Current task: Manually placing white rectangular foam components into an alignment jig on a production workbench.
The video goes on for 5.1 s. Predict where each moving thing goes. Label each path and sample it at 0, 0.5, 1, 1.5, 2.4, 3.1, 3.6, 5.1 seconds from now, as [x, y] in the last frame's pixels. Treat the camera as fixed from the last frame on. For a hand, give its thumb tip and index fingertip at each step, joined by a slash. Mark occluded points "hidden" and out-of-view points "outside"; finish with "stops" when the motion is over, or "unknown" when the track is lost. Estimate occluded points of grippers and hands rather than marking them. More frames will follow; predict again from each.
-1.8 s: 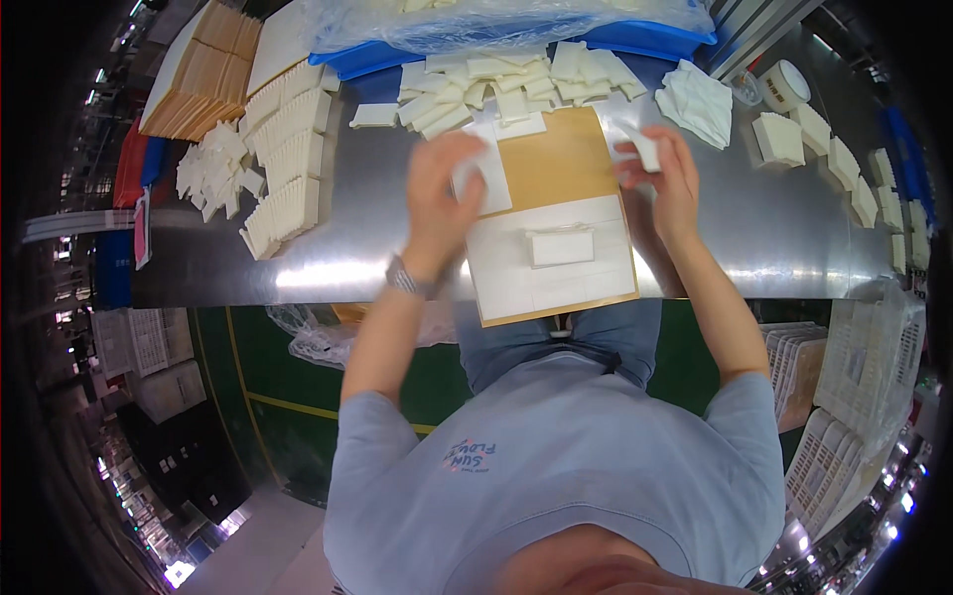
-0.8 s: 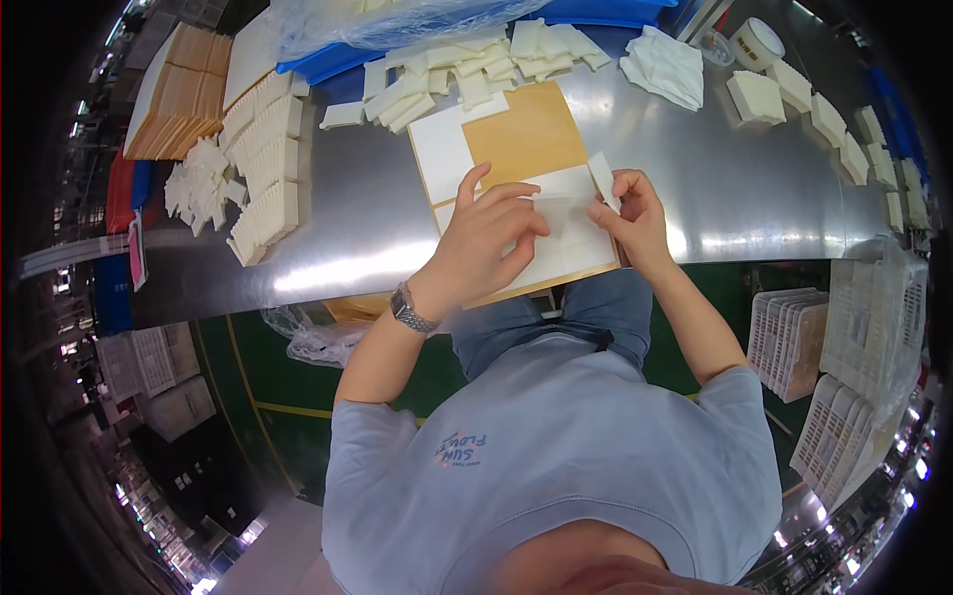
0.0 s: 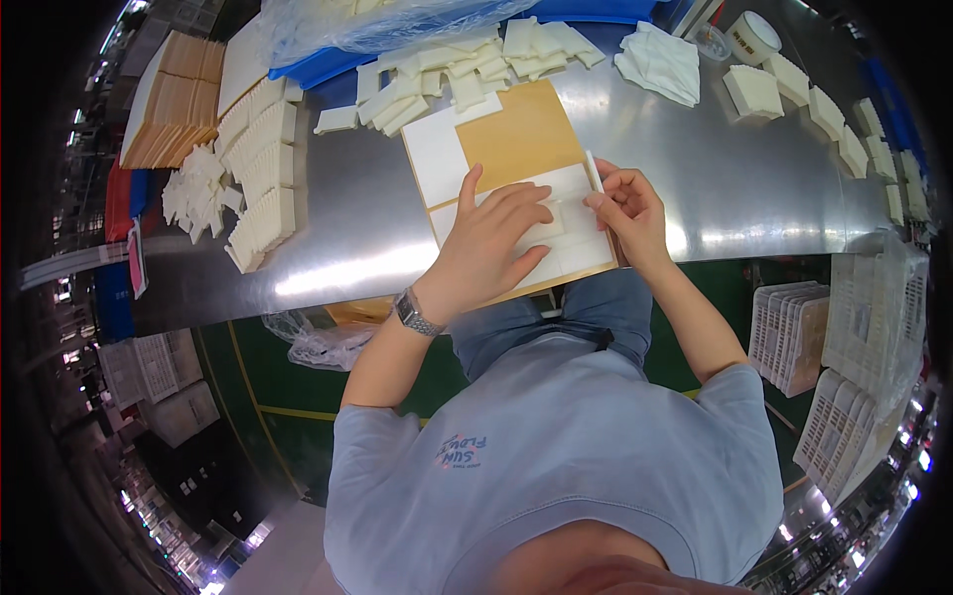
white rectangular foam pad: [596, 178] [547, 227] [536, 228] [534, 227] [533, 225] [526, 223] [531, 215] [550, 224]
cream rectangular foam piece: [533, 222] [508, 231] hidden hidden hidden hidden hidden hidden
left hand: [537, 247]/[540, 227] [522, 250]/[508, 209] [522, 250]/[505, 204] [525, 252]/[520, 228] [520, 250]/[517, 234] [520, 249]/[521, 232] [522, 245]/[523, 226] [493, 224]/[484, 198]
right hand: [593, 198]/[602, 186] [569, 243]/[569, 224] unknown

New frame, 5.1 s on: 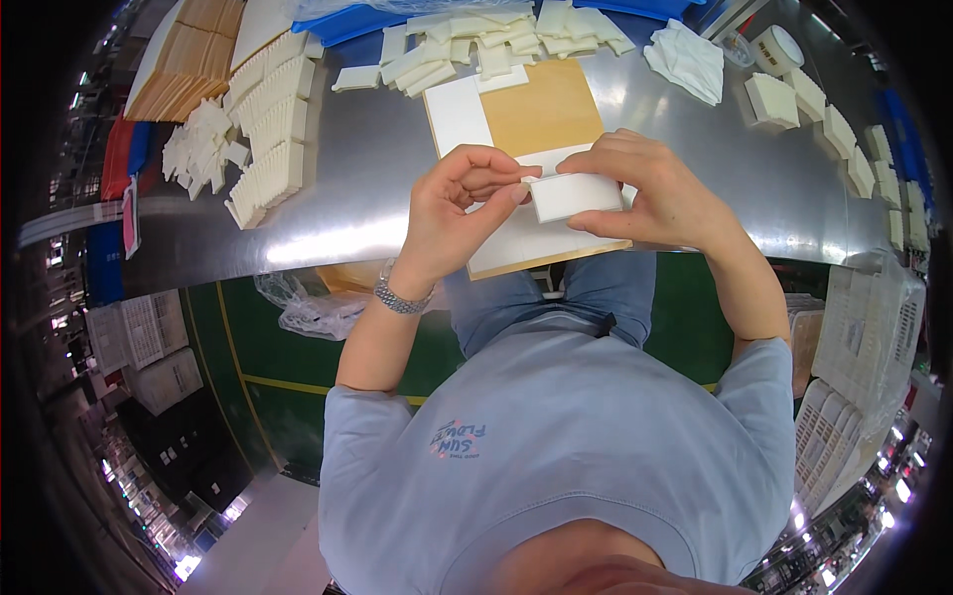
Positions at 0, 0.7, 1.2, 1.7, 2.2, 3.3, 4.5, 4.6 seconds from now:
white rectangular foam pad: [576, 196] [624, 180] [714, 138] [688, 83] [690, 93] [680, 96] stops
left hand: [518, 191]/[512, 164] [515, 125]/[533, 144] [636, 56]/[627, 48] [644, 78]/[620, 74] [643, 63]/[639, 61] [652, 77]/[649, 81] [646, 74]/[647, 76] [644, 67]/[646, 71]
right hand: [584, 222]/[566, 170] [629, 209]/[624, 159] [710, 154]/[711, 126] [684, 100]/[679, 76] [688, 108]/[686, 80] [680, 110]/[679, 81] stops

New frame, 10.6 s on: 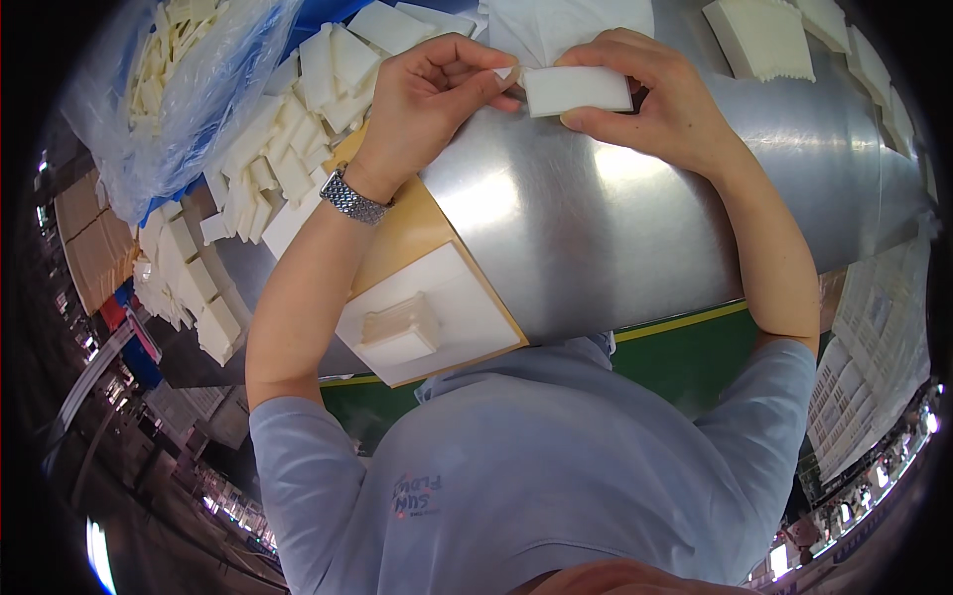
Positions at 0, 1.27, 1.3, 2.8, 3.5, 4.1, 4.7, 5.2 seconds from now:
left hand: [502, 76]/[510, 66] [506, 79]/[523, 61] [507, 79]/[523, 61] [505, 80]/[517, 65] [508, 93]/[515, 81] [511, 97]/[512, 89] [513, 76]/[518, 66] [508, 73]/[512, 62]
right hand: [578, 118]/[566, 66] [581, 114]/[568, 62] [582, 114]/[568, 63] [582, 118]/[569, 66] [587, 141]/[582, 92] unknown

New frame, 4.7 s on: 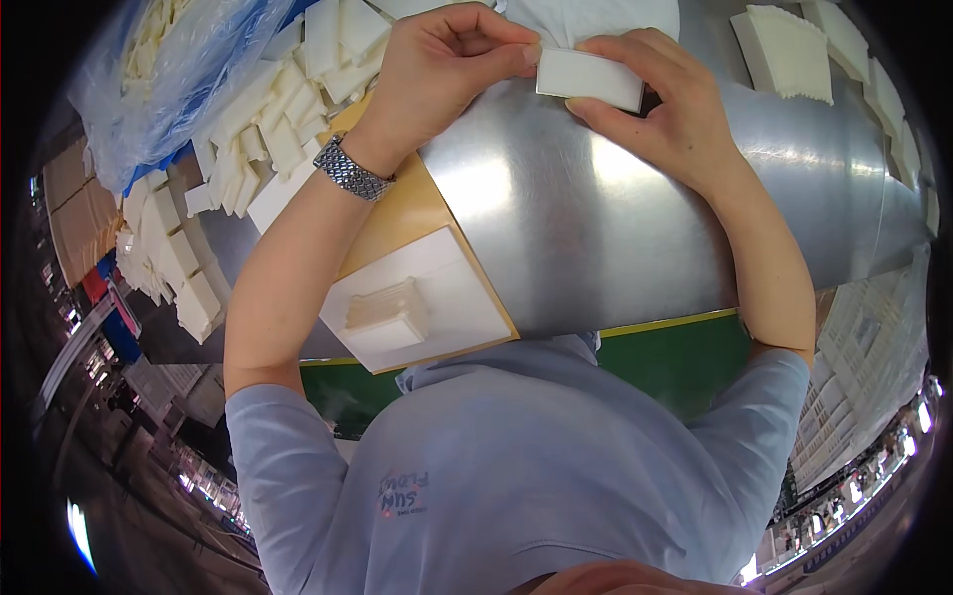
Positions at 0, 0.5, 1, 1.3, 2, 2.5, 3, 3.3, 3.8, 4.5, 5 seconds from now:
white rectangular foam pad: [588, 79] [588, 77] [586, 81] [587, 82] [646, 85] [434, 315] [386, 345] stops
white rectangular foam pad: hidden hidden hidden hidden hidden hidden hidden hidden hidden [335, 114] [470, 176]
left hand: [529, 60]/[536, 50] [524, 56]/[529, 46] [525, 59]/[530, 50] [526, 54]/[531, 42] [537, 49]/[555, 39] [357, 331]/[327, 314] [396, 338]/[374, 320] [396, 334]/[378, 319] [406, 331]/[400, 321] [369, 320]/[353, 308] [215, 194]/[190, 175]
right hand: [584, 103]/[583, 47] [585, 104]/[584, 47] [584, 105]/[582, 48] [584, 108]/[582, 51] [651, 102]/[645, 53] [477, 296]/[436, 258] [428, 322]/[388, 302] [422, 324]/[379, 303] [386, 240]/[352, 237] [338, 85]/[346, 109] [512, 192]/[496, 191]

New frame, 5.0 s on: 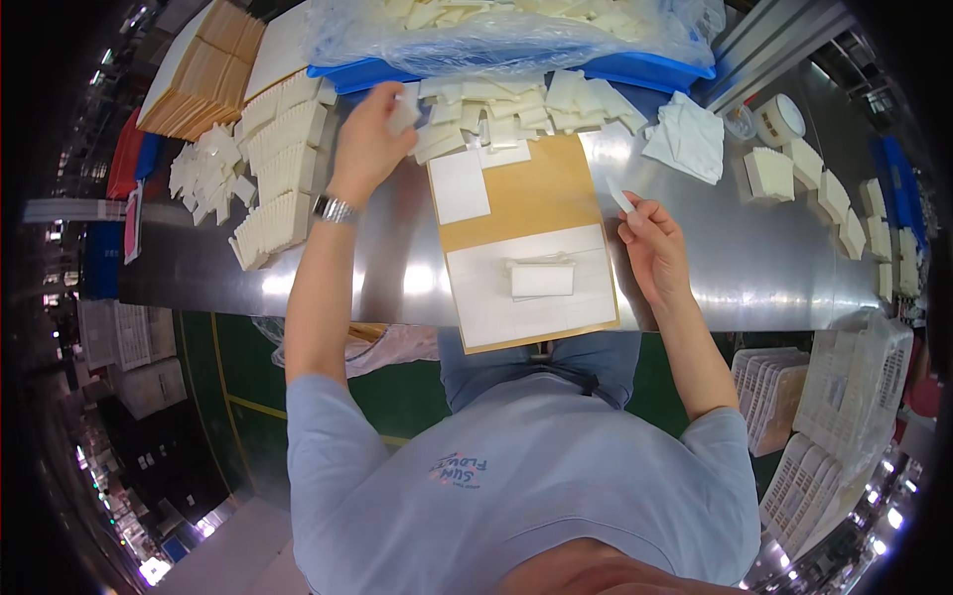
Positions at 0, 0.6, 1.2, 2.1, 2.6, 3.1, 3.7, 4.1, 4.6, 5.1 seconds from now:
white rectangular foam pad: [621, 198] [613, 203] [563, 276] [546, 277] [547, 278] [547, 270] [550, 271] [548, 274] [548, 274] hidden
cream rectangular foam piece: [404, 112] [540, 278] [525, 278] hidden hidden hidden hidden hidden hidden hidden
white rectangular foam pad: hidden hidden hidden hidden hidden hidden [440, 190] [576, 134] [634, 211] [604, 226]
cream rectangular foam piece: hidden hidden hidden hidden hidden hidden hidden hidden [392, 139] [554, 277]
left hand: [407, 132]/[401, 103] [528, 307]/[527, 295] [532, 302]/[529, 259] [531, 299]/[523, 251] [531, 303]/[529, 276] [528, 296]/[539, 278] [530, 294]/[540, 281] [492, 210]/[474, 184] [409, 151]/[377, 125] [558, 299]/[562, 277]
right hand: [643, 212]/[633, 210] [628, 217]/[625, 219] [572, 300]/[577, 281] [557, 298]/[562, 282] [561, 303]/[576, 251] [573, 278]/[570, 257] [458, 174]/[450, 171] [607, 146]/[589, 131] [650, 228]/[643, 229] [617, 247]/[622, 245]

